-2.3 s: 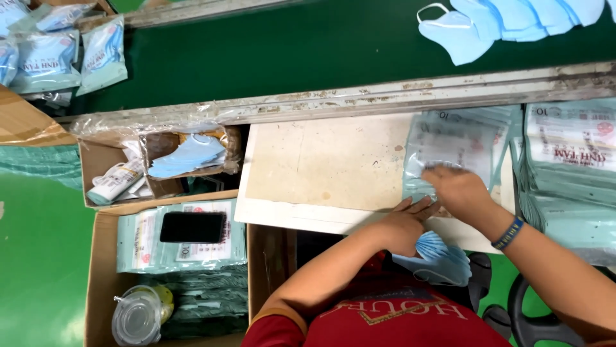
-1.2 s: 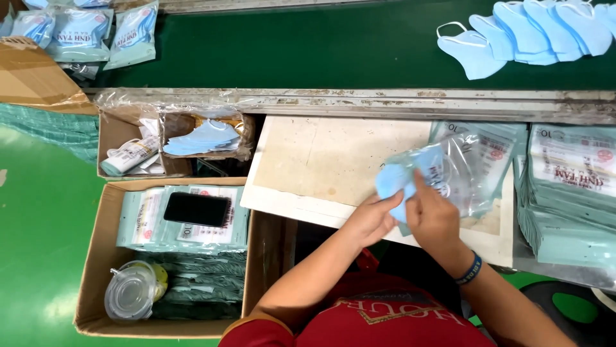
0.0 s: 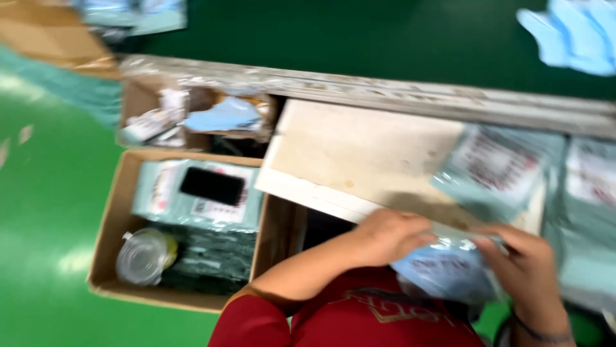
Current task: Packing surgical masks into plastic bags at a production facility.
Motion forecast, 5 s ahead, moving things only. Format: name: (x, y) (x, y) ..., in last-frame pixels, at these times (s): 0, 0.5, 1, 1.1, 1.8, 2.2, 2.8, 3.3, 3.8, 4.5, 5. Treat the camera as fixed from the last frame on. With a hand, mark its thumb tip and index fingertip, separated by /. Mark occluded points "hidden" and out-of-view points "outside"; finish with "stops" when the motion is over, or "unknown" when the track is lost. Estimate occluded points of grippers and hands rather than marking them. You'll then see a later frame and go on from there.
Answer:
stack of blue masks: (445, 272) (434, 261) outside outside hidden hidden hidden hidden hidden hidden hidden
printed plastic mask bag: (448, 265) (448, 250) outside outside hidden hidden hidden hidden hidden hidden hidden
stack of blue masks: (573, 37) (573, 37) (573, 37) (573, 37) (424, 47) (462, 13) (397, 187) (396, 213) (427, 220) (483, 253) (466, 203)
printed plastic mask bag: (496, 169) (496, 169) (496, 169) (496, 169) (496, 169) (496, 169) (496, 169) (496, 169) (496, 169) (515, 163) (491, 204)
left hand: (431, 241)/(421, 234) (438, 247)/(432, 232) (247, 101)/(240, 87) (284, 121)/(278, 111) (412, 70)/(376, 62) (457, 42)/(427, 20) (398, 203)/(390, 154) (398, 218)/(403, 190) (392, 237)/(401, 213) (445, 251)/(448, 216) (418, 203)/(421, 192)
right hand: (482, 240)/(481, 235) (508, 215)/(507, 208) (539, 201)/(530, 195) (522, 183)/(517, 174) (449, 76)/(462, 65) (473, 64)/(497, 45) (408, 201)/(409, 185) (407, 205)/(417, 174) (438, 218)/(435, 200) (484, 193)/(487, 186) (469, 195)/(458, 185)

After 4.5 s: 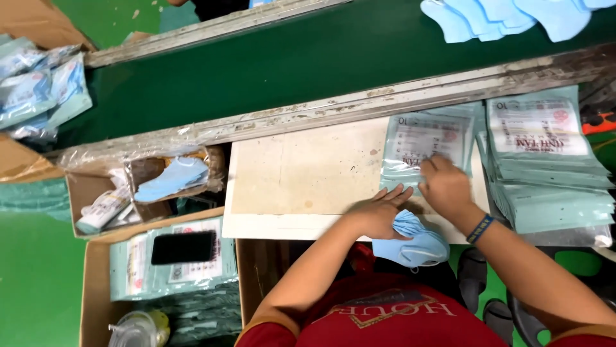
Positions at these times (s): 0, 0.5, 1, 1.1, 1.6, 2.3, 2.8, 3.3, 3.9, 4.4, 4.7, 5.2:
stack of blue masks: (412, 243) (367, 210) (376, 205) (368, 246) (366, 252) (150, 118) stops
printed plastic mask bag: (428, 149) (411, 196) (380, 207) (376, 242) (370, 245) (143, 116) stops
small stack of empty printed bags: (433, 145) (433, 145) (433, 145) (433, 145) (433, 145) (433, 145) (430, 150) (383, 178) (377, 177) stops
few blue masks: hidden hidden hidden hidden hidden hidden (442, 55) (442, 55) (442, 55) (442, 55) (427, 40) (421, 49)
printed plastic mask bag: hidden hidden (433, 141) (433, 141) (433, 141) (433, 141) (431, 147) (383, 177) (377, 177) (376, 183) stops
left hand: (409, 243)/(404, 208) (367, 208)/(368, 197) (384, 214)/(396, 206) (404, 237)/(411, 229) (387, 230)/(379, 219) (125, 152)/(136, 145) (405, 160)/(385, 136) (358, 189)/(343, 168) (349, 187)/(341, 173) (349, 189)/(344, 177) stops
right hand: (423, 180)/(423, 172) (407, 187)/(396, 181) (375, 232)/(366, 212) (382, 240)/(375, 209) (402, 223)/(409, 219) (475, 167)/(473, 163) (447, 156)/(478, 140) (411, 199)/(421, 175) (408, 196)/(423, 172) (439, 107)/(460, 69) (452, 58)/(455, 38) (417, 75)/(432, 60)

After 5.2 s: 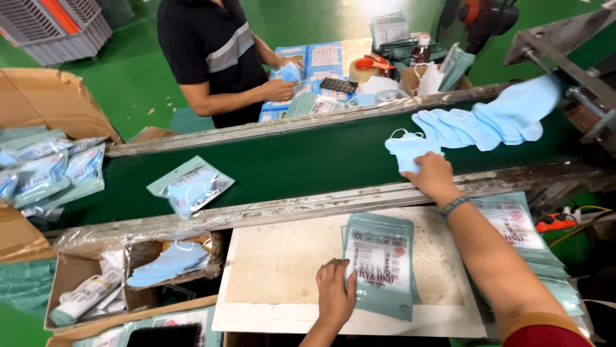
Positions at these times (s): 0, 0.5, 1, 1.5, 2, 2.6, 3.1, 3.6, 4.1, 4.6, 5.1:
few blue masks: (412, 151) (422, 145) (422, 141) (408, 149) (452, 75) (388, 111) (388, 111) (388, 111) hidden hidden hidden
stack of blue masks: (467, 128) (467, 128) (467, 128) (467, 128) (467, 128) (424, 128) (393, 133) (379, 133) (339, 142) (316, 222) (277, 266)
left hand: (354, 274)/(348, 260) (349, 275)/(343, 261) (351, 275)/(346, 261) (354, 274)/(348, 261) (355, 277)/(348, 262) (355, 273)/(349, 259) (356, 270)/(349, 257) (345, 145)/(325, 147) (326, 148)/(318, 140) (313, 238)/(305, 219) (289, 287)/(278, 266)
right hand: (404, 172)/(414, 162) (383, 169)/(397, 169) (417, 135)/(419, 138) (404, 156)/(430, 150) (456, 97)/(462, 88) (437, 132)/(451, 124) (366, 156)/(379, 145) (365, 160)/(382, 146) (389, 139)/(396, 137) (372, 211)/(344, 194) (308, 299)/(302, 251)

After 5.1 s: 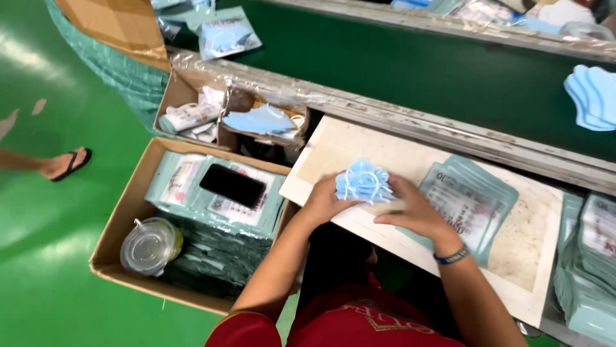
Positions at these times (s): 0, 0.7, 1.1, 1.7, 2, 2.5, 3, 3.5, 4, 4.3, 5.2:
stack of blue masks: (364, 182) (370, 213) (364, 212) (318, 248) (405, 258) (412, 293) (418, 298) (410, 240) (416, 229) (432, 227) (447, 264)
printed plastic mask bag: (458, 209) (458, 209) (458, 209) (458, 209) (458, 209) (465, 214) (466, 212) (455, 246) (469, 220) (469, 230) (450, 282)
left hand: (361, 204)/(357, 181) (360, 212)/(366, 183) (365, 211)/(368, 195) (358, 226)/(364, 209) (396, 252)/(406, 225) (407, 296)/(415, 278) (409, 296)/(414, 282) (407, 233)/(412, 221) (419, 230)/(417, 221) (421, 242)/(423, 227) (437, 274)/(442, 248)
right hand: (375, 223)/(385, 178) (379, 213)/(377, 191) (379, 218)/(377, 201) (440, 238)/(437, 227) (445, 247)/(445, 240) (458, 242)/(461, 239) (449, 238)/(447, 227) (448, 238)/(444, 225) (420, 244)/(429, 218) (425, 247)/(432, 221) (438, 272)/(439, 262)

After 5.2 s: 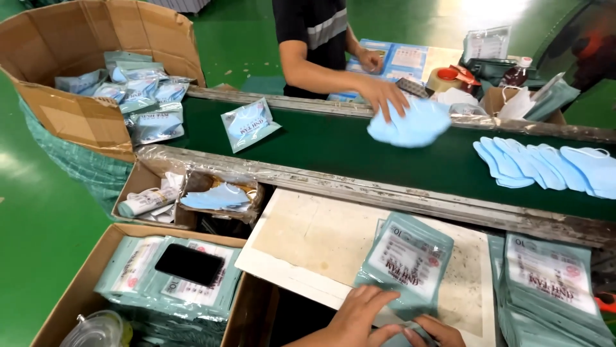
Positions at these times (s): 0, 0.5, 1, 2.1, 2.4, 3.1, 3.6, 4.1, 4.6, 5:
stack of blue masks: (411, 319) (424, 342) hidden hidden hidden hidden hidden hidden hidden hidden
printed plastic mask bag: (409, 334) (431, 328) hidden hidden hidden hidden hidden hidden hidden hidden
stack of blue masks: (529, 162) (529, 162) hidden (530, 164) (470, 156) (407, 141) (353, 221) (319, 251) (328, 271) (341, 266)
left hand: (395, 327)/(394, 299) (409, 324)/(395, 321) (363, 273)/(370, 275) (344, 275)/(342, 269) (356, 253)/(355, 245) (400, 149)/(384, 135) (342, 252)/(334, 191) (335, 287)/(325, 242) (335, 294)/(332, 264) (341, 315)/(340, 290)
right hand: (408, 331)/(407, 320) (460, 312)/(456, 304) unknown

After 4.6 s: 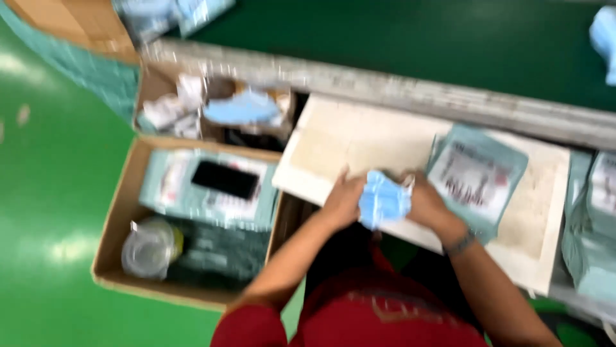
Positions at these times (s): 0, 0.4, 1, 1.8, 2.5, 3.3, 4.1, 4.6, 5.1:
stack of blue masks: (384, 200) (402, 217) (420, 257) (423, 256) (414, 185) (441, 251) (448, 257) (470, 267) (477, 261)
printed plastic mask bag: (472, 183) (472, 183) (474, 172) (467, 168) (471, 176) (447, 239) (458, 251) (483, 261) (487, 253)
left hand: (373, 207)/(371, 177) (385, 234)/(382, 206) (413, 259)/(408, 238) (416, 255)/(421, 237) (413, 191)/(416, 180) (426, 242)/(427, 234) (447, 240)/(444, 232) (452, 247)/(441, 240) (458, 242)/(457, 216)
right hand: (387, 203)/(393, 184) (388, 249)/(383, 218) (446, 207)/(451, 199) (450, 188)/(446, 176) (417, 204)/(426, 173) (440, 244)/(434, 223) (467, 241)/(461, 231) (499, 250)/(495, 240) (509, 242)/(504, 233)

